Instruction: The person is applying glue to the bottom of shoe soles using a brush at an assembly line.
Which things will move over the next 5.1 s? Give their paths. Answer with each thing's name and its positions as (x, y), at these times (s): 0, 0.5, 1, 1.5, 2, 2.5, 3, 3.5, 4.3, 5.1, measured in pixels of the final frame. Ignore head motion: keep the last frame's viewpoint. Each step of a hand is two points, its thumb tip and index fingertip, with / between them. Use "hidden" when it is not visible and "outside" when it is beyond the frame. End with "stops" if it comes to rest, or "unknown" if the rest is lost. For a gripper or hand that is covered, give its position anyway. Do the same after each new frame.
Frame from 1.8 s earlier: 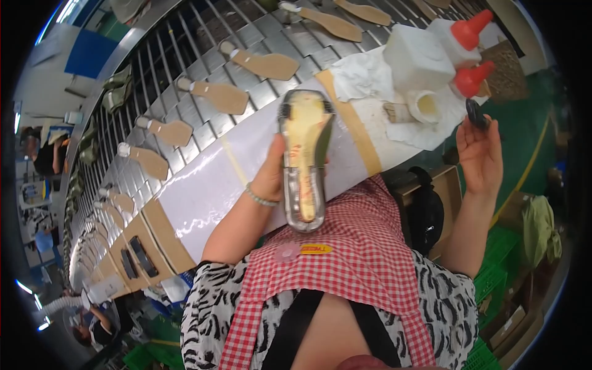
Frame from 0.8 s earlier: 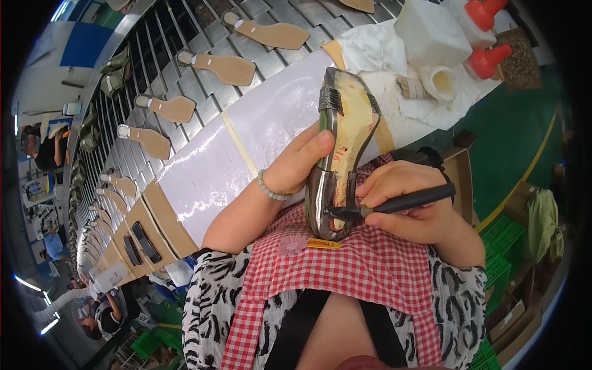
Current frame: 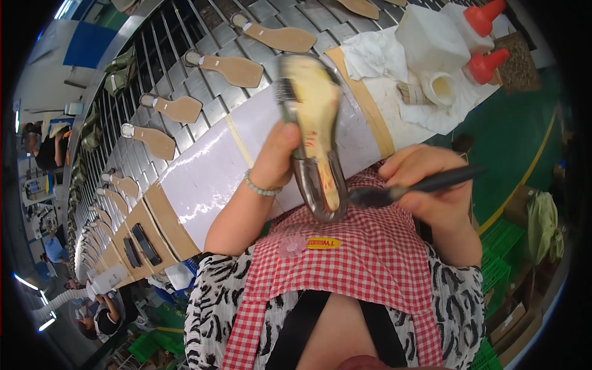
black-handled glue brush: (416, 187) (401, 146) (379, 152) (371, 154) (379, 161) (435, 151) (430, 104) (473, 146) hidden (467, 135)
metallic shoe on green last: (313, 134) (292, 172) (293, 174) (297, 179) (297, 173) (181, 7) outside outside stops
metallic shoe on green last: hidden hidden hidden hidden hidden hidden hidden hidden (82, 105) (108, 108)
left hand: (288, 130)/(320, 113) (327, 195)/(277, 146) (326, 202)/(273, 151) (329, 206)/(274, 157) (330, 201)/(275, 148) (166, 7)/outside outside (514, 230)/(496, 276) (370, 238)/(382, 228) (96, 92)/(106, 76)
right hand: (395, 206)/(399, 187) (382, 149)/(385, 134) (360, 151)/(367, 142) (355, 165)/(357, 155) (363, 168)/(369, 156) (423, 157)/(429, 141) (419, 105)/(424, 97) (440, 137)/(442, 124) (458, 166)/(459, 150) (469, 136)/(473, 127)

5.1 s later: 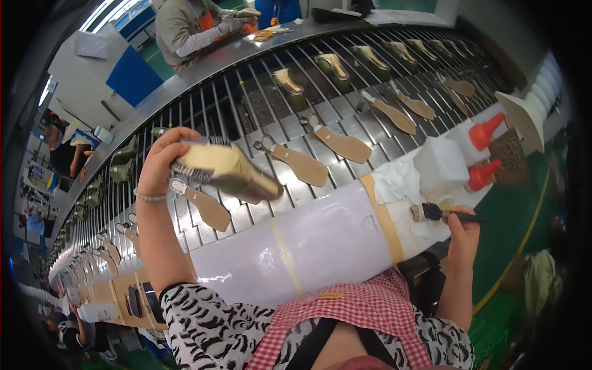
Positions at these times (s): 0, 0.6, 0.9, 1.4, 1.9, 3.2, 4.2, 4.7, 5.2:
black-handled glue brush: (449, 215) (454, 200) (454, 203) (452, 203) (467, 214) (378, 300) (384, 278) (390, 270) (456, 212)
metallic shoe on green last: (227, 170) (276, 256) (287, 232) (315, 240) (334, 266) (338, 269) (338, 270) (342, 273) (325, 267)
left hand: (189, 145)/(199, 136) (279, 258)/(275, 244) (273, 232)/(272, 214) (333, 243)/(309, 208) (353, 264)/(329, 224) (345, 267)/(329, 241) (338, 291)/(348, 262) (338, 299)/(352, 268) (316, 280)/(324, 256)
right hand: (450, 215)/(453, 209) (451, 205)/(456, 199) (450, 209)/(454, 204) (465, 205)/(459, 206) (479, 221)/(473, 215) (363, 300)/(369, 291) (364, 279)/(374, 269) (374, 276)/(380, 267) (447, 216)/(452, 209)

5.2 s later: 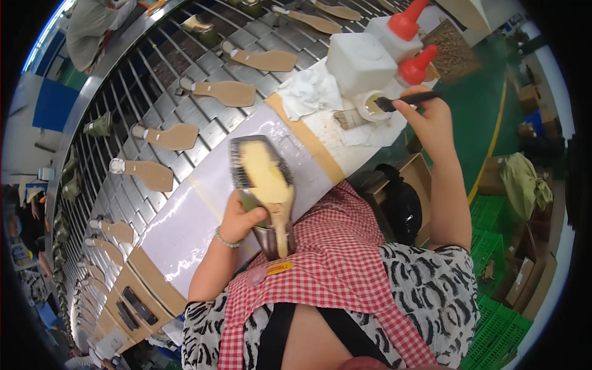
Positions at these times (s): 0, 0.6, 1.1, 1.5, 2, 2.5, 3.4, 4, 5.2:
black-handled glue brush: (407, 100) (414, 104) (411, 102) (337, 197) (336, 221) (352, 175) (318, 183) (312, 178) (349, 135)
metallic shoe on green last: (265, 192) (237, 192) (254, 187) (275, 185) (279, 190) (218, 177) (257, 222) (255, 223) (148, 51)
left hand: (262, 212)/(268, 183) (223, 201)/(236, 176) (227, 172)/(253, 164) (258, 169)/(273, 158) (263, 176)/(277, 165) (221, 193)/(213, 164) (282, 231)/(251, 206) (285, 234)/(242, 205) (146, 55)/(140, 44)
right hand: (397, 105)/(401, 98) (412, 102)/(410, 97) (424, 107)/(417, 106) (325, 213)/(321, 197) (318, 233)/(319, 221) (346, 187)/(344, 168) (302, 185)/(305, 176) (296, 189)/(299, 179) (339, 140)/(344, 129)

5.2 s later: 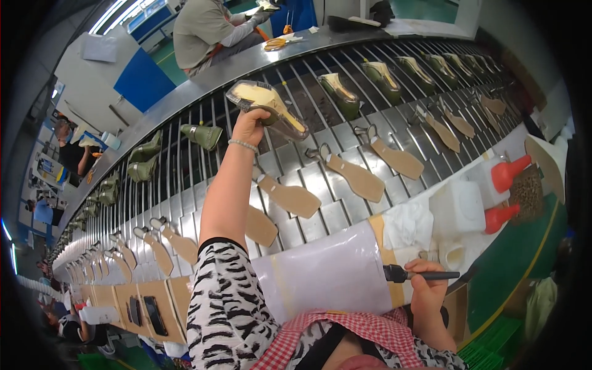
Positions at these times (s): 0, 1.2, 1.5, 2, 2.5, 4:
black-handled glue brush: (421, 275) (420, 271) (446, 285) (463, 258) (469, 262) (361, 366)
metallic shoe on green last: (267, 108) (292, 111) stops
metallic shoe on green last: (202, 136) (186, 142) (261, 272) (278, 297) (273, 284) (330, 326)
left hand: (265, 111)/(261, 95) (168, 165)/(171, 162) (253, 214)/(252, 210) (281, 302)/(269, 260) (263, 291)/(267, 254) (332, 319)/(321, 304)
right hand: (414, 278)/(419, 268) (411, 274)/(417, 264) (438, 287)/(445, 279) (458, 262)/(464, 255) (462, 266)/(465, 260) (346, 369)/(349, 364)

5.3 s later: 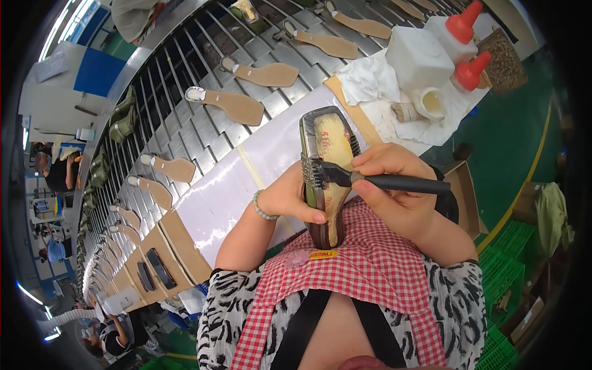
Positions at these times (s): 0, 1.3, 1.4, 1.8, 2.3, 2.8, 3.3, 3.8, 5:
black-handled glue brush: (385, 181) (448, 102) (448, 103) (446, 110) (461, 117) (394, 182) (377, 207) (380, 206) (376, 169)
metallic shoe on green last: (328, 174) (285, 168) (287, 171) (290, 170) (305, 172) (326, 175) (329, 179) (332, 181) (296, 201)
left hand: (326, 221)/(343, 171) (250, 173)/(301, 141) (253, 174)/(302, 144) (256, 173)/(307, 146) (258, 152)/(322, 150) (293, 154)/(338, 157) (303, 159)/(339, 160) (308, 159)/(343, 160) (327, 226)/(276, 184)
right hand: (360, 187)/(369, 172) (442, 107)/(448, 102) (442, 109)/(447, 104) (464, 109)/(458, 111) (467, 120)/(464, 112) (387, 195)/(387, 175) (359, 217)/(363, 204) (361, 216)/(365, 201) (359, 174)/(361, 163)

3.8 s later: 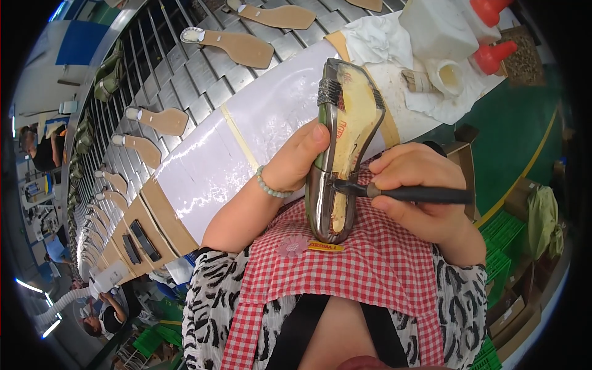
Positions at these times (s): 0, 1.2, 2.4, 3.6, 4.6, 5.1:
black-handled glue brush: (402, 192) (396, 140) (421, 146) (443, 97) (502, 113) (493, 113)
metallic shoe on green last: (342, 148) (296, 166) (267, 152) outside stops
metallic shoe on green last: (107, 85) (107, 85) (107, 85) (107, 85) (204, 145) (229, 150)
left hand: (317, 120)/(356, 123) (330, 198)/(274, 144) (289, 176)/(251, 121) outside (137, 110)/(154, 109) (231, 167)/(233, 139)
right hand: (377, 200)/(387, 184) (375, 142)/(380, 130) (399, 158)/(404, 140) (433, 101)/(436, 88) (497, 116)/(504, 111) (487, 119)/(491, 113)

